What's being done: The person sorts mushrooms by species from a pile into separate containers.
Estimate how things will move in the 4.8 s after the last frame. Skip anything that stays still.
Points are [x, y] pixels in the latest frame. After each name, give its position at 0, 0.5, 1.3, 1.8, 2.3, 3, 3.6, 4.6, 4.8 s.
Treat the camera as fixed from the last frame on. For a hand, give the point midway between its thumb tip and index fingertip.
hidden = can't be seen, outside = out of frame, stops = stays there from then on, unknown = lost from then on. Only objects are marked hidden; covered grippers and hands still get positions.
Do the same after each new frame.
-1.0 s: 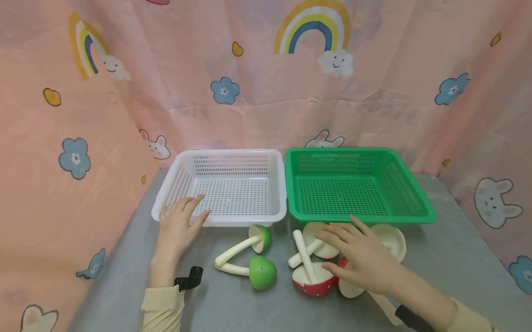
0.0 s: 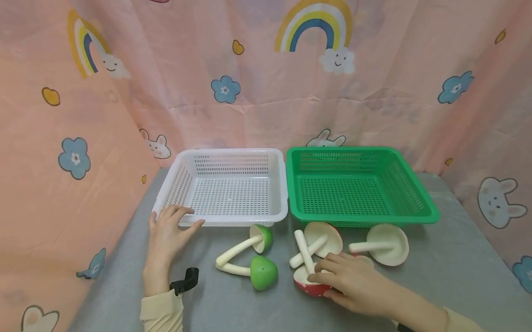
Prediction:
red-capped toy mushroom: [312, 274] [311, 273] [311, 271] [308, 255] [288, 220] [265, 202] [257, 201] [259, 207] [260, 207]
right hand: [324, 286] [327, 285] [328, 280] [329, 264] [308, 225] [279, 201] [269, 199] [276, 204] [281, 204]

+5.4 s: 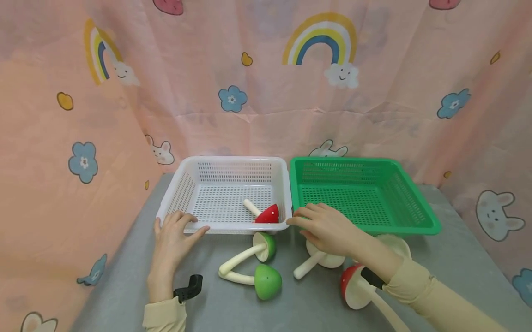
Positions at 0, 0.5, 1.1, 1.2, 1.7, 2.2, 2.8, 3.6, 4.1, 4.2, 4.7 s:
red-capped toy mushroom: [320, 256] [320, 256] [317, 254] [317, 254] [318, 254] [318, 255] [314, 255] [307, 224] [288, 195] [283, 191] [268, 185]
right hand: [302, 229] [311, 246] [314, 260] [314, 261] [314, 262] [316, 263] [313, 264] [305, 232] [286, 199] [282, 194] [267, 186]

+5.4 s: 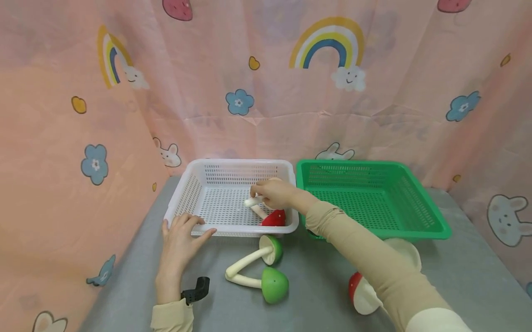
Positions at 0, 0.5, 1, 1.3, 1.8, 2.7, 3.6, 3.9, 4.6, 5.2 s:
red-capped toy mushroom: [402, 255] [402, 255] [402, 255] [402, 255] [402, 255] [402, 255] [398, 259] [399, 259] [410, 264] [402, 263]
right hand: [266, 197] [267, 201] [283, 201] [294, 205] [320, 218] [376, 246] [389, 261] [388, 260] [402, 262] [402, 259]

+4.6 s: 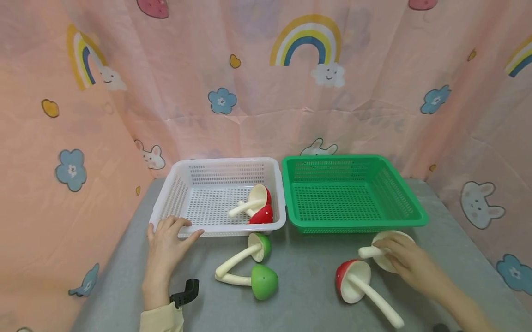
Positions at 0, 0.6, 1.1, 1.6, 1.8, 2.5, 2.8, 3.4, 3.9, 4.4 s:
red-capped toy mushroom: [387, 251] [381, 250] [350, 238] [309, 218] [291, 213] [237, 202] [226, 205] [217, 211] [210, 215] [210, 215]
right hand: [384, 250] [384, 247] [352, 234] [311, 213] [296, 207] [242, 193] [231, 196] [222, 202] [225, 200] [244, 203]

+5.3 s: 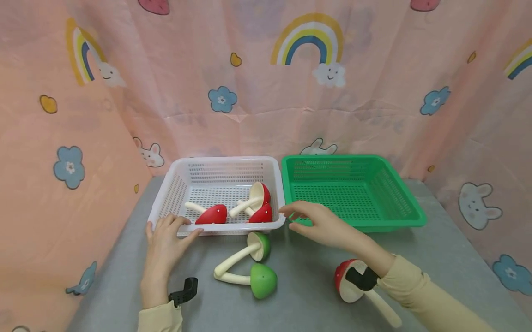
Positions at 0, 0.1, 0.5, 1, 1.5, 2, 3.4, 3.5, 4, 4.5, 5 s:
long-stemmed red toy mushroom: [354, 284] [354, 284] [354, 284] [354, 284] [354, 284] [357, 282] [339, 270] [336, 267] [319, 248] [297, 227] [272, 203]
right hand: [292, 218] [300, 222] [327, 236] [348, 256] [365, 278] [369, 291] [355, 278] [353, 275] [337, 257] [316, 235] [289, 210]

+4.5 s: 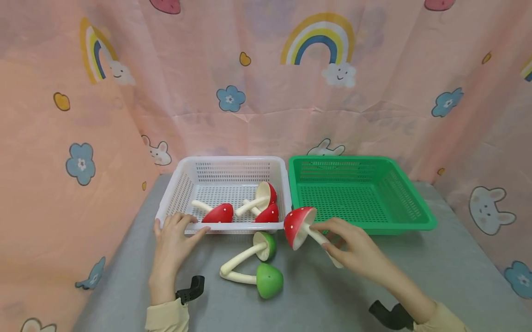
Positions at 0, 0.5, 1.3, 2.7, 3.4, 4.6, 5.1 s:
long-stemmed red toy mushroom: [305, 229] [280, 203] [249, 184] [233, 195] stops
left hand: [211, 226] [211, 226] [211, 226] [211, 225] [212, 225] [255, 253] [262, 272]
right hand: [323, 236] [296, 211] [264, 186] [243, 179] [277, 180] [350, 197] [375, 208]

